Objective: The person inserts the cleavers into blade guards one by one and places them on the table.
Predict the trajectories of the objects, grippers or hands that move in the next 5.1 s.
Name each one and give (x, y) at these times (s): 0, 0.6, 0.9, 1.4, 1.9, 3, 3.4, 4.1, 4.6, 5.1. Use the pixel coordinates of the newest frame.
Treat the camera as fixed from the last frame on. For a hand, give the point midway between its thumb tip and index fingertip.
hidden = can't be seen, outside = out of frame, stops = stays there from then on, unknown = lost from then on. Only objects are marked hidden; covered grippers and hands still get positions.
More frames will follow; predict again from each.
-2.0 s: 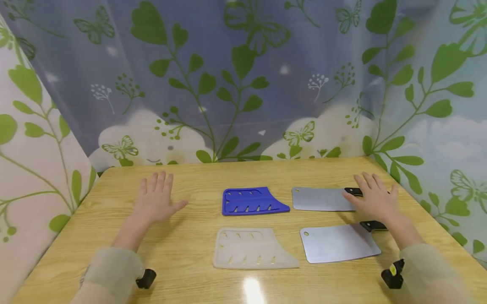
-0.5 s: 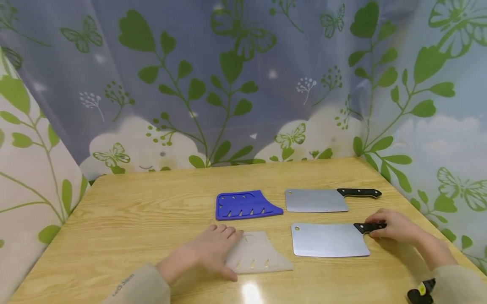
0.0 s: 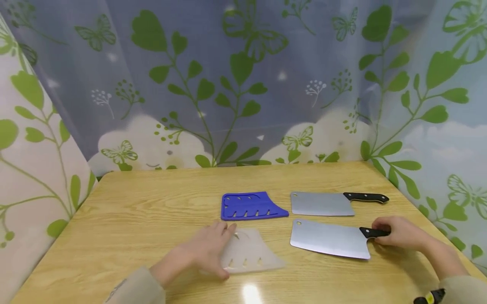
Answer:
translucent white blade guard: (243, 251) (222, 230) (220, 227) (221, 226) (221, 227) (221, 227) (220, 229) (216, 225) (219, 229) (225, 236)
steel cleaver with black handle: (341, 239) (325, 223) (313, 212) (296, 209) (290, 209) (292, 211) (292, 214) (297, 227) (295, 233) (291, 240)
left hand: (233, 243) (211, 227) (209, 223) (211, 222) (211, 222) (212, 222) (211, 224) (206, 220) (210, 224) (217, 228)
right hand: (366, 233) (349, 218) (338, 212) (322, 208) (316, 207) (318, 209) (318, 211) (322, 220) (319, 221) (314, 225)

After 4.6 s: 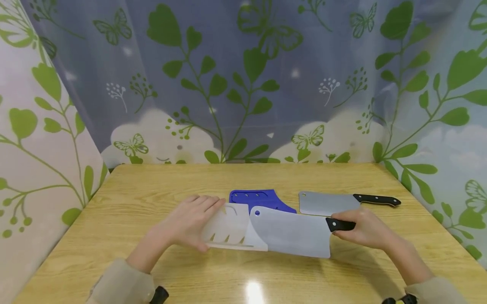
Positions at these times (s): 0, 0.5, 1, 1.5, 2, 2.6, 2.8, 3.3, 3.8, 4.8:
translucent white blade guard: (227, 225) (232, 233) (230, 224) (223, 224) (224, 230) (227, 231) (227, 230) (249, 229) (250, 227) (276, 233)
steel cleaver with black handle: (303, 233) (298, 240) (294, 234) (287, 234) (290, 237) (293, 239) (293, 237) (278, 230) (276, 228) (301, 234)
left hand: (218, 220) (225, 224) (230, 218) (225, 219) (227, 224) (229, 225) (230, 224) (249, 223) (251, 221) (263, 225)
right hand: (328, 222) (323, 226) (320, 223) (318, 224) (318, 225) (320, 224) (321, 224) (294, 220) (290, 220) (320, 223)

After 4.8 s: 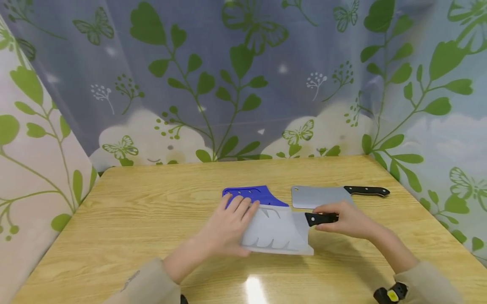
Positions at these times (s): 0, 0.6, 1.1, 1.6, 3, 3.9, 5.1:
translucent white blade guard: (269, 229) (292, 240) (289, 242) (284, 246) stops
blue blade guard: (254, 194) (254, 194) (254, 194) (254, 194) (250, 201) (251, 201) (225, 196)
steel cleaver with black handle: (293, 228) (311, 234) (308, 237) (307, 239) stops
steel cleaver with black handle: (330, 196) (330, 196) (330, 196) (330, 196) (329, 198) (327, 198) (311, 191)
left hand: (255, 221) (276, 234) (275, 238) (268, 227) (249, 200) (250, 198) (220, 195)
right hand: (311, 217) (329, 222) (324, 224) (329, 219) (351, 193) (352, 199) (334, 194)

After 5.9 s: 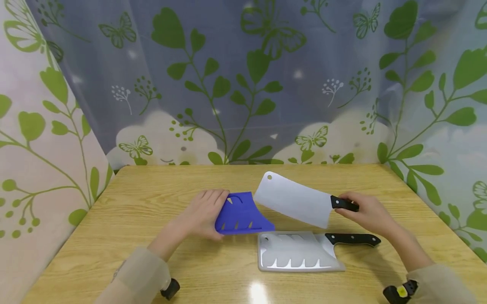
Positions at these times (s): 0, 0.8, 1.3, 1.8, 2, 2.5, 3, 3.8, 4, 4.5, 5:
steel cleaver with black handle: (305, 202) (304, 201) (303, 201) (305, 205) (307, 206) (310, 216) (315, 222) (309, 224) (309, 224) (301, 229) (295, 229)
right hand: (332, 203) (332, 203) (330, 203) (333, 205) (334, 206) (339, 212) (343, 216) (335, 217) (335, 217) (328, 218) (325, 221)

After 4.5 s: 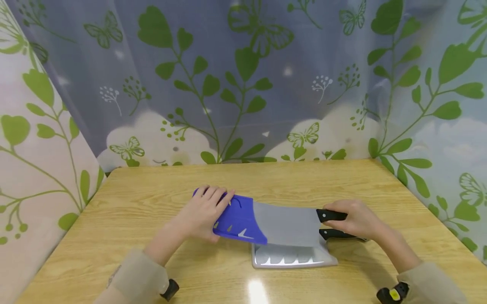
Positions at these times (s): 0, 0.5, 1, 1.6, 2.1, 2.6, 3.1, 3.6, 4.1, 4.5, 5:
blue blade guard: (233, 218) (227, 219) (226, 224) (228, 227) (229, 227) (230, 226) (238, 222) (253, 224) (254, 223) (260, 223) (265, 222)
steel cleaver with black handle: (293, 225) (287, 226) (288, 230) (290, 232) (291, 233) (291, 234) (284, 227) (281, 224) (281, 224) (282, 219) (287, 217)
left hand: (229, 212) (226, 214) (226, 219) (229, 221) (230, 221) (233, 221) (239, 217) (253, 220) (253, 220) (259, 220) (263, 218)
right hand: (320, 214) (317, 217) (317, 217) (319, 219) (319, 220) (318, 220) (312, 216) (302, 215) (301, 214) (297, 213) (301, 211)

